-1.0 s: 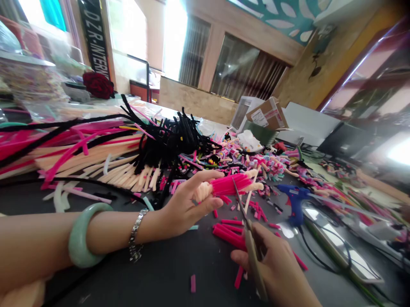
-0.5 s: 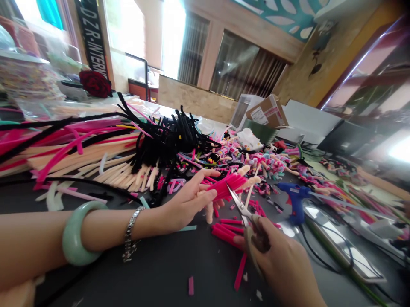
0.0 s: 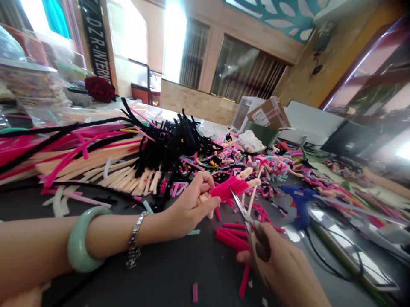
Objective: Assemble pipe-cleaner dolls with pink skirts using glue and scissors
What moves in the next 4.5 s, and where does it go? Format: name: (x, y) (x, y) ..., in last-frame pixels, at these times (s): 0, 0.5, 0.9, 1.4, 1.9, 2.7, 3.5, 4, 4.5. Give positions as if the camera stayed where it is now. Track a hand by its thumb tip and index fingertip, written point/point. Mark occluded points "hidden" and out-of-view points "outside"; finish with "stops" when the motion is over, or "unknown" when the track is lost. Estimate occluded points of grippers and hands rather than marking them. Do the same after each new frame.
scissors: (250, 229) (252, 230) (251, 231) (252, 229) (253, 233) (252, 233) (253, 237) stops
left hand: (220, 196)/(213, 192) (219, 199)/(217, 191) (218, 197)/(216, 190) (218, 197)/(216, 192) (219, 204)/(217, 195) (219, 203)/(216, 198) (218, 201)/(216, 203) (217, 201)/(213, 202) (217, 199)/(216, 188)
right hand: (245, 246)/(253, 245) (248, 243)/(253, 242) (248, 245)/(254, 247) (252, 238)/(258, 245) (244, 243)/(256, 244) (231, 258)/(254, 247) (236, 253)/(256, 257) (241, 249)/(256, 265) (243, 252)/(254, 257)

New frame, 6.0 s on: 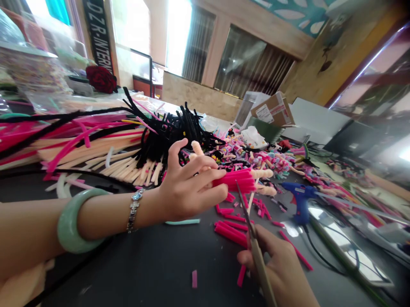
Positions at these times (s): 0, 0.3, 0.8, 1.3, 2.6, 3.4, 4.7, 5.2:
pipe-cleaner doll with pink skirt: (232, 179) (232, 179) (232, 180) (236, 180) (227, 183) (226, 181) (226, 185) (226, 185)
left hand: (219, 184)/(220, 192) (219, 182)/(219, 193) (219, 185)/(219, 195) (224, 195)/(221, 188) (232, 185)/(220, 186) (229, 190)/(219, 193) (229, 198)/(217, 194) (227, 197)/(217, 192)
right hand: (234, 249)/(245, 253) (236, 246)/(241, 251) (238, 249)/(250, 260) (240, 245)/(256, 256) (238, 239)/(253, 253) (236, 250)/(252, 250) (238, 250)/(249, 252) (242, 247)/(247, 252)

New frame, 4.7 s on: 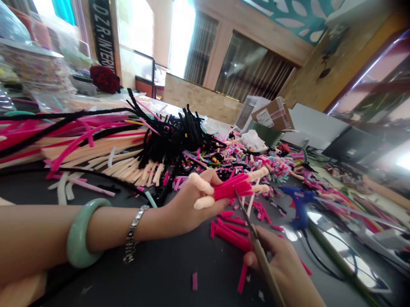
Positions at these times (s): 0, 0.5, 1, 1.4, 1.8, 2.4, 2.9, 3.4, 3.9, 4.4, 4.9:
left hand: (230, 201)/(218, 196) (228, 200)/(219, 194) (227, 200)/(218, 193) (225, 194)/(224, 187) (225, 193)/(225, 187) (225, 199)/(223, 190) (225, 202)/(236, 193) (223, 198)/(234, 192) (222, 200)/(232, 191) (222, 198)/(230, 191) (221, 197)/(227, 195)
right hand: (238, 253)/(249, 255) (242, 250)/(247, 255) (242, 250)/(251, 258) (241, 247)/(253, 260) (234, 249)/(252, 257) (230, 254)/(249, 251) (230, 253)/(245, 254) (239, 249)/(248, 259) (236, 248)/(245, 254) (236, 248)/(245, 246) (238, 260)/(243, 252)

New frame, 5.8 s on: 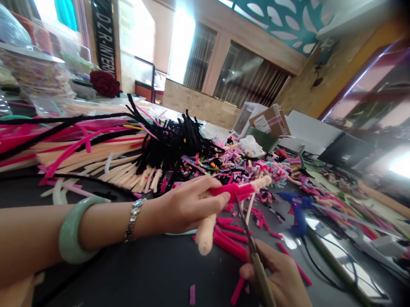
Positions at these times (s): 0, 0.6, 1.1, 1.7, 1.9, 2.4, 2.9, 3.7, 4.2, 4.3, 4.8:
pipe-cleaner doll with pink skirt: (229, 193) (233, 191) (235, 190) (236, 198) (236, 199) (233, 193) (230, 194) (233, 197) (235, 202) (235, 200) (233, 199)
left hand: (219, 212)/(227, 203) (229, 205)/(230, 193) (227, 206)/(235, 195) (226, 215)/(244, 207) (227, 216)/(245, 207) (223, 213)/(238, 205) (223, 212)/(235, 202) (224, 219)/(241, 209) (228, 219)/(241, 213) (226, 222)/(243, 215) (222, 218)/(237, 211)
right hand: (241, 268)/(242, 271) (233, 258)/(242, 264) (232, 260)/(241, 259) (238, 276)/(242, 269) (237, 273)/(243, 270) (238, 263)/(243, 273) (236, 260)/(246, 272) (232, 269)/(247, 270) (235, 272)/(239, 265) (234, 269)/(237, 263) (231, 264)/(244, 272)

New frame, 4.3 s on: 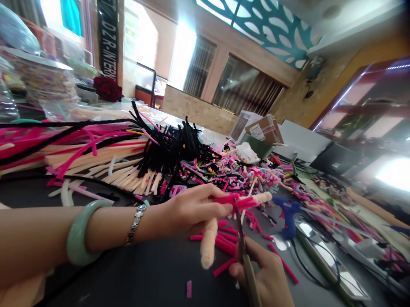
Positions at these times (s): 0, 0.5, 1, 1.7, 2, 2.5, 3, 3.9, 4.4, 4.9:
pipe-cleaner doll with pink skirt: (229, 201) (228, 201) (229, 206) (229, 209) (224, 205) (221, 198) (228, 202) (220, 198) stops
scissors: (243, 250) (243, 247) (244, 253) (253, 245) (261, 242) (251, 242) (251, 239) (256, 239) (255, 240) (252, 240)
left hand: (221, 221)/(235, 215) (218, 218)/(231, 212) (219, 228)/(231, 218) (218, 229)/(233, 219) (223, 219)/(230, 203) (217, 205)/(222, 194) (219, 213)/(232, 205) (219, 208)/(217, 196) (226, 198)/(218, 192) (224, 201)/(213, 195)
right hand: (227, 265)/(230, 262) (225, 260)/(237, 270) (226, 270)/(237, 267) (236, 258)/(243, 269) (247, 255)/(246, 262) (244, 271)/(233, 249) (236, 253)/(241, 261) (242, 251)/(243, 258) (240, 252)/(242, 258) (237, 254)/(242, 259)

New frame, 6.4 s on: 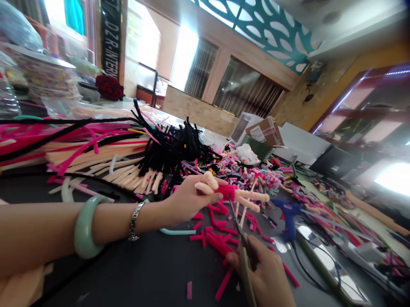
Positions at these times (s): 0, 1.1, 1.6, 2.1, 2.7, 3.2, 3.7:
pipe-cleaner doll with pink skirt: (226, 193) (239, 195) (243, 201) (239, 202) (234, 198) (237, 194) (227, 201)
scissors: (243, 243) hidden hidden (257, 257) (254, 253) (258, 239) (249, 235)
left hand: (225, 196)/(222, 193) (229, 211)/(243, 203) (225, 220)/(248, 221) (230, 240)/(231, 229) (227, 239)/(228, 225) (215, 207)/(239, 182) (236, 209)/(231, 189)

